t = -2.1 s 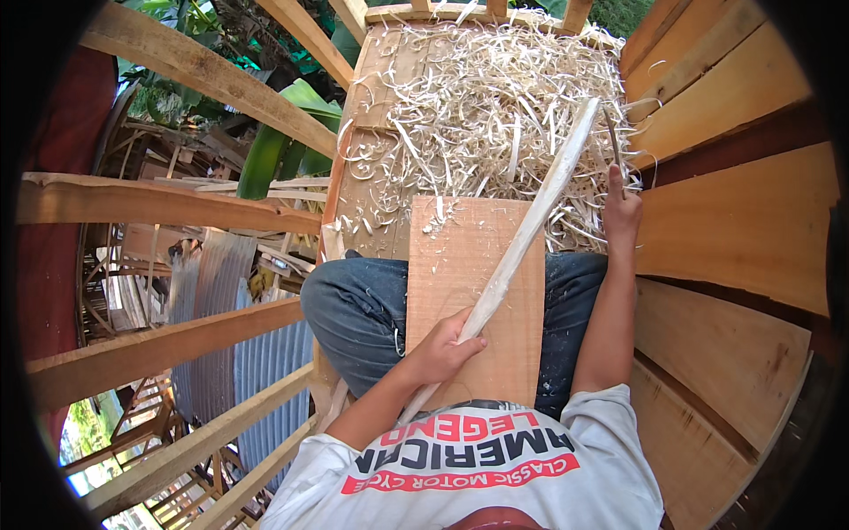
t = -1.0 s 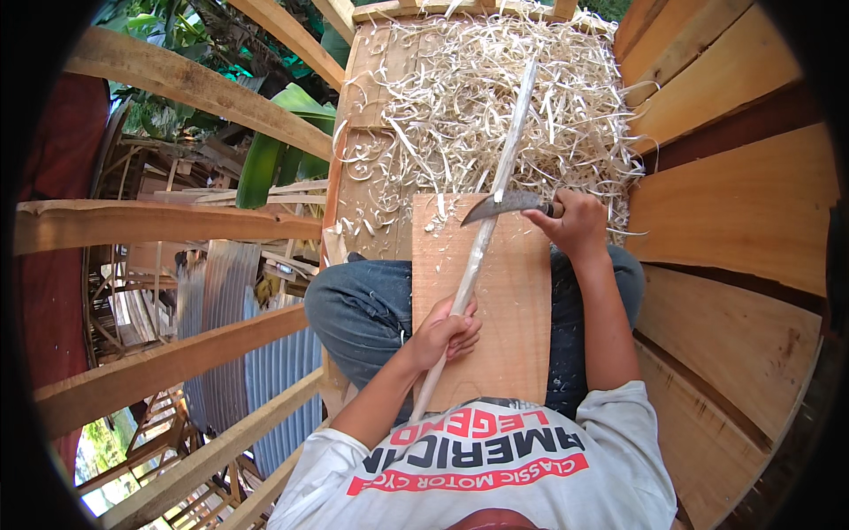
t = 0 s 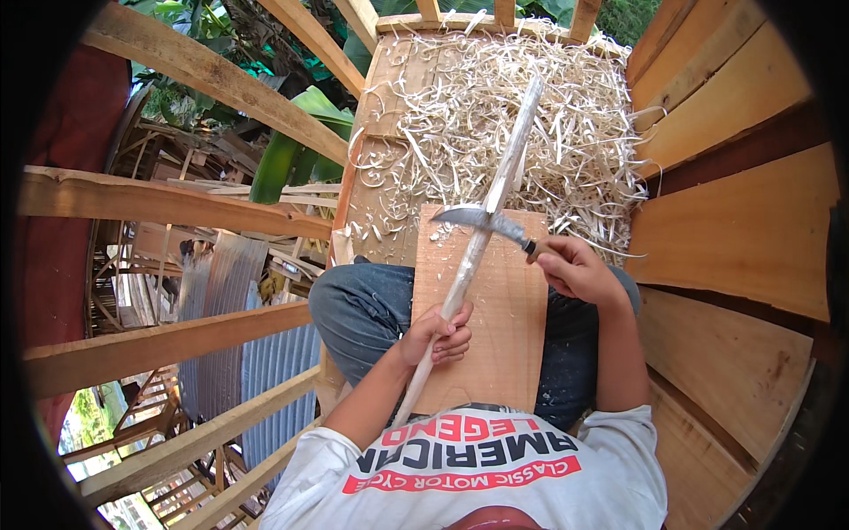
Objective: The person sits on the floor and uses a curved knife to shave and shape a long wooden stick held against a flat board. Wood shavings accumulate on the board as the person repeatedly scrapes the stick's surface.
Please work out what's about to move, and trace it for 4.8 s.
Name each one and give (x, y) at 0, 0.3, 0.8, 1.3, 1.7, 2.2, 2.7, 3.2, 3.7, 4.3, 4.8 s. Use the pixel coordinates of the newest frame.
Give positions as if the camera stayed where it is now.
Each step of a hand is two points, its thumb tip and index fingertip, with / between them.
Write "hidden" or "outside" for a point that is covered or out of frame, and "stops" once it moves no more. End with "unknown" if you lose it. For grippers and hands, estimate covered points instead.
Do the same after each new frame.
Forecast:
curved knife with wooden handle: (501, 225) (524, 196) (492, 243) (533, 191) (495, 243) (508, 228) (514, 204) (576, 169) (507, 224) (529, 199) (525, 183)
left hand: (455, 328)/(451, 325) (454, 328)/(451, 324) (452, 329)/(451, 323) (457, 332)/(454, 324) (457, 333)/(454, 324) (457, 333)/(456, 322) (459, 334)/(457, 322) (459, 333)/(458, 322) (459, 321)/(469, 313) (463, 328)/(463, 321) (458, 326)/(460, 317)
right hand: (541, 254)/(534, 263) (549, 241)/(541, 249) (545, 248)/(535, 254) (552, 238)/(540, 243) (547, 253)/(533, 260) (542, 255)/(531, 263) (551, 238)/(538, 248) (582, 216)/(567, 222) (529, 248)/(547, 255) (537, 214)/(569, 226) (536, 203)/(567, 217)

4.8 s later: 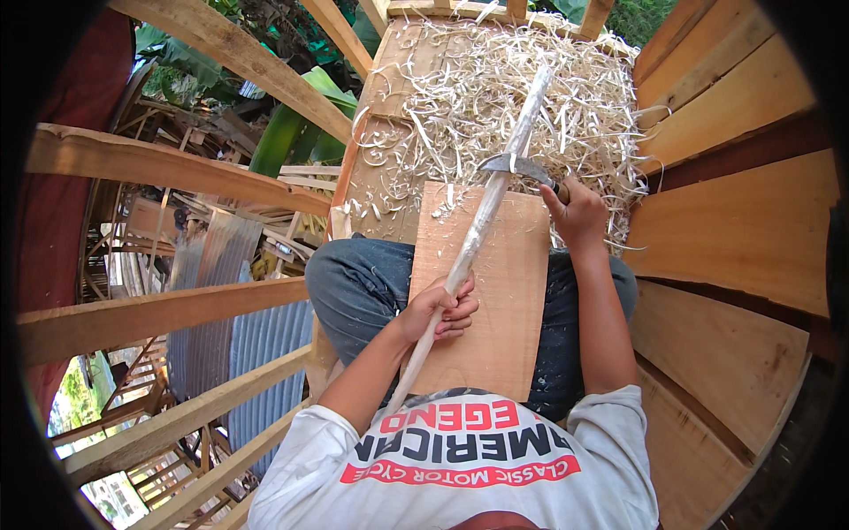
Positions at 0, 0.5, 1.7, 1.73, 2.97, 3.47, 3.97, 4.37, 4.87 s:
curved knife with wooden handle: (529, 168) (526, 174) (519, 172) (500, 199) (531, 161) (532, 162) (531, 162) (504, 188) (533, 158)
right hand: (540, 189)/(570, 205) (539, 204)/(556, 207) (528, 208)/(546, 212) (522, 217)/(541, 219) (549, 214)/(536, 220) (549, 204)/(546, 214) (545, 202)/(552, 208) (538, 212)/(540, 237) (553, 195)/(551, 220)

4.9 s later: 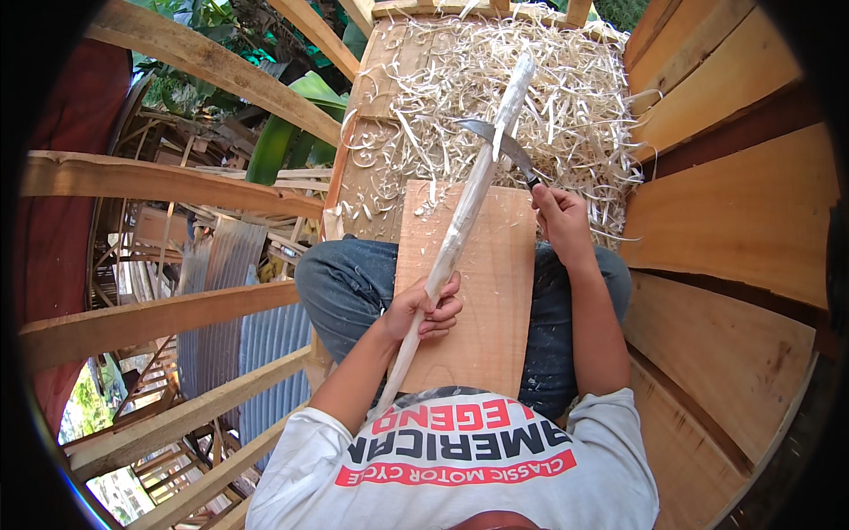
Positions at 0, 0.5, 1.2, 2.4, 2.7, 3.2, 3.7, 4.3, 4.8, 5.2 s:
long pale wooden stick: (459, 229) (457, 227) (461, 230) (460, 231) (469, 228) (468, 258) (457, 257) (465, 259) (460, 258) (471, 254)
curved knife with wooden handle: (513, 150) (514, 147) (492, 176) (522, 148) (530, 140) (538, 136) (532, 153) (534, 168) (527, 178) (540, 164)
left hand: (436, 308)/(441, 294) (435, 307)/(440, 293) (436, 310)/(443, 295) (438, 312)/(444, 296) (439, 315)/(447, 298) (452, 318)/(455, 299) (453, 308)/(450, 291) (462, 308)/(462, 298) (449, 318)/(450, 301) (456, 316)/(456, 307)
right hand: (535, 186)/(536, 212) (532, 184)/(541, 203) (517, 209)/(522, 235) (535, 191)/(541, 183) (539, 183)/(550, 188) (547, 180)/(559, 192) (542, 183)/(559, 206) (543, 186)/(572, 208) (532, 200)/(566, 217) (542, 184)/(575, 202)

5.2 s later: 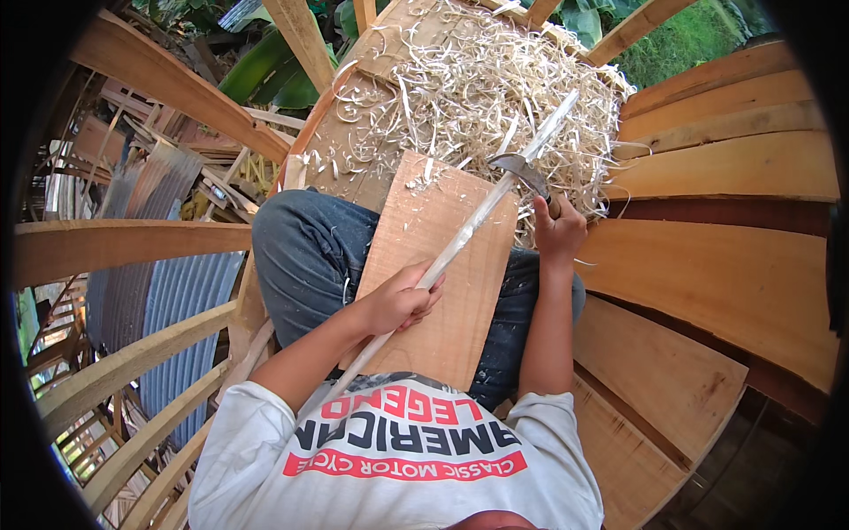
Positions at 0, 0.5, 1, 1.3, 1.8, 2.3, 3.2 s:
long pale wooden stick: (458, 242) (455, 248) (456, 225) stops
curved knife with wooden handle: (532, 176) (588, 163) (517, 172) (526, 173) (527, 164) stops
right hand: (531, 194)/(551, 219) (582, 187)/(568, 217) (523, 200)/(536, 227) (528, 191)/(545, 220) (524, 184)/(542, 210) (518, 184)/(532, 210) (525, 178)/(541, 204)

